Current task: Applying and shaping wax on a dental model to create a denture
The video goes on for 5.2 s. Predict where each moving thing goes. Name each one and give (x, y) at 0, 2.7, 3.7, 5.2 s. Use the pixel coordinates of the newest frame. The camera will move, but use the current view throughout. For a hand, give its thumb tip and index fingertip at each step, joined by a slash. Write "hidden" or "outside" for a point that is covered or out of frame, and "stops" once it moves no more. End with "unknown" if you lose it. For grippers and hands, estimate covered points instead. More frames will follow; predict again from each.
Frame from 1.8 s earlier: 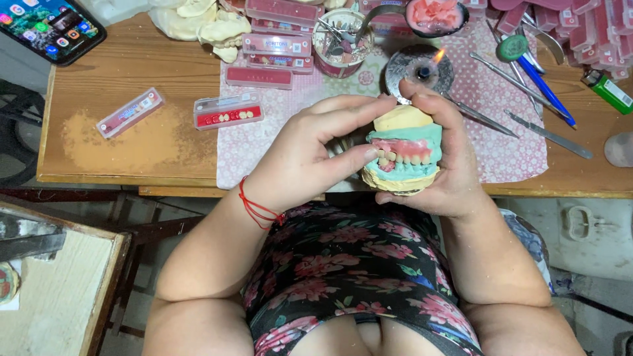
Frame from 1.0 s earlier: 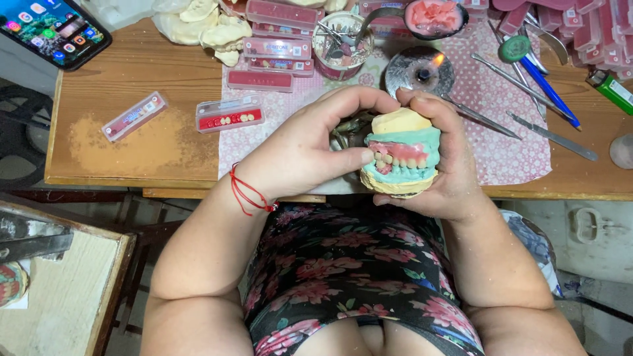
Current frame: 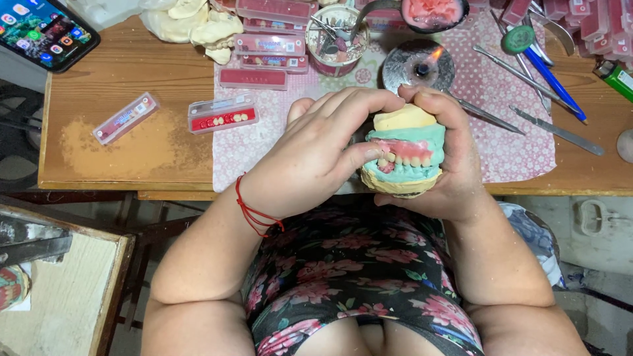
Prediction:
dental model on hinged articulator: (404, 151) (401, 155) (392, 171) (401, 171)
right hand: (384, 209)/(425, 103) (385, 213)/(416, 110) (369, 213)/(406, 136) (393, 229)/(415, 135)

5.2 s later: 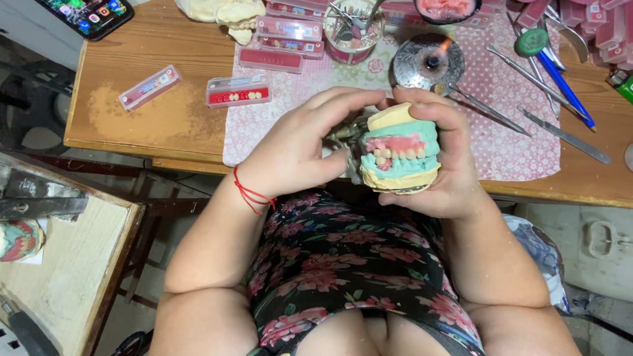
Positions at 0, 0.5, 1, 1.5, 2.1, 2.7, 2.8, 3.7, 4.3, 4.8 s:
dental model on hinged articulator: (400, 148) (394, 142) (386, 123) (357, 92) (383, 83) (372, 80) (369, 83) (380, 89) stops
metal wax spatula: (492, 112) (492, 112) (492, 112) (478, 106) (466, 100) (486, 62) (496, 64) (513, 46) (505, 49) (508, 50)
round metal alcohol burner: (428, 64) (428, 64) (428, 64) (428, 64) (428, 64) (433, 41) (428, 42) stops
left hand: (345, 153)/(382, 96) (371, 142)/(388, 90) (388, 132)/(372, 62) (346, 118)/(346, 54) (365, 106)/(386, 46) (371, 106)/(380, 44) (372, 107)/(378, 45) (381, 111)/(380, 61) (383, 111)/(378, 59) (382, 116)/(372, 81)
right hand: (387, 204)/(415, 113) (391, 206)/(419, 85) (384, 198)/(429, 68) (423, 166)/(450, 98) (484, 114)/(480, 80) (435, 75)/(482, 58) (459, 66)/(493, 46) (517, 42)/(498, 31) (514, 42)/(495, 39) (523, 38)/(499, 37)

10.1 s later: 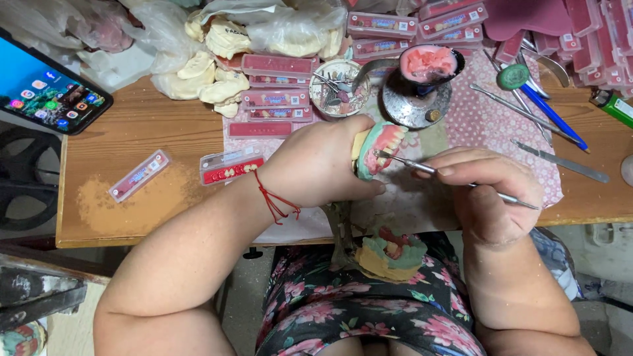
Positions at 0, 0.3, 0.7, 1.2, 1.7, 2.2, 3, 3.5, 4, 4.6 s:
metal wax spatula: (457, 180) (453, 188) (451, 181) (449, 188) (453, 190) (459, 190) (526, 93) (534, 98) (522, 105) (517, 102)
right hand: (478, 188)/(442, 180) (474, 197)/(437, 188) (468, 193)/(434, 180) (467, 195)/(434, 186) (468, 199)/(440, 190) (470, 199)/(446, 194) (558, 86)/(522, 82) (566, 91)/(536, 89) (544, 101)/(520, 96) (550, 98)/(513, 92)

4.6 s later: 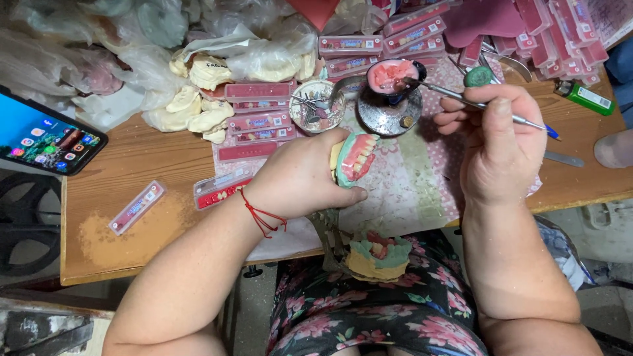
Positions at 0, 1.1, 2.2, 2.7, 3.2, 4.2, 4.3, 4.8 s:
metal wax spatula: (475, 104) (479, 103) (469, 102) (435, 167) (478, 122) (441, 160) (439, 169) (446, 164)
left hand: (362, 198)/(346, 161) (362, 197)/(345, 161) (363, 197)/(347, 159) (362, 199)/(348, 159) (363, 199)/(350, 159) (364, 199)/(351, 152) stops
right hand: (500, 97)/(471, 95) (493, 103)/(475, 99) (494, 95)/(470, 95) (460, 173)/(436, 166) (498, 126)/(480, 123) (468, 162)/(443, 158) (462, 171)/(440, 166) (469, 172)/(448, 163)

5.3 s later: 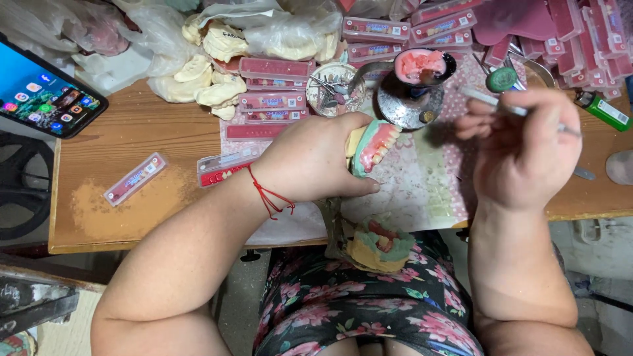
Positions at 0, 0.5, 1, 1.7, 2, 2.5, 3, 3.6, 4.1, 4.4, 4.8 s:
metal wax spatula: (509, 109) (501, 99) (456, 159) (453, 174) (500, 102) (501, 111) (450, 162) (454, 161) (464, 161) (466, 162) (464, 178)
left hand: (375, 190)/(369, 136) (375, 189)/(372, 131) (375, 187)/(372, 131) (376, 187)/(371, 130) (375, 185)/(369, 134) (374, 185)/(368, 129) (373, 185)/(372, 126) (374, 187)/(373, 123) stops
right hand: (542, 104)/(505, 101) (533, 94)/(503, 91) (480, 173)/(455, 162) (479, 188)/(456, 176) (535, 107)/(505, 101) (531, 107)/(497, 105) (476, 173)/(450, 160) (478, 173)/(457, 160) (478, 169)/(450, 165) (477, 167)/(447, 166) (478, 185)/(446, 178)

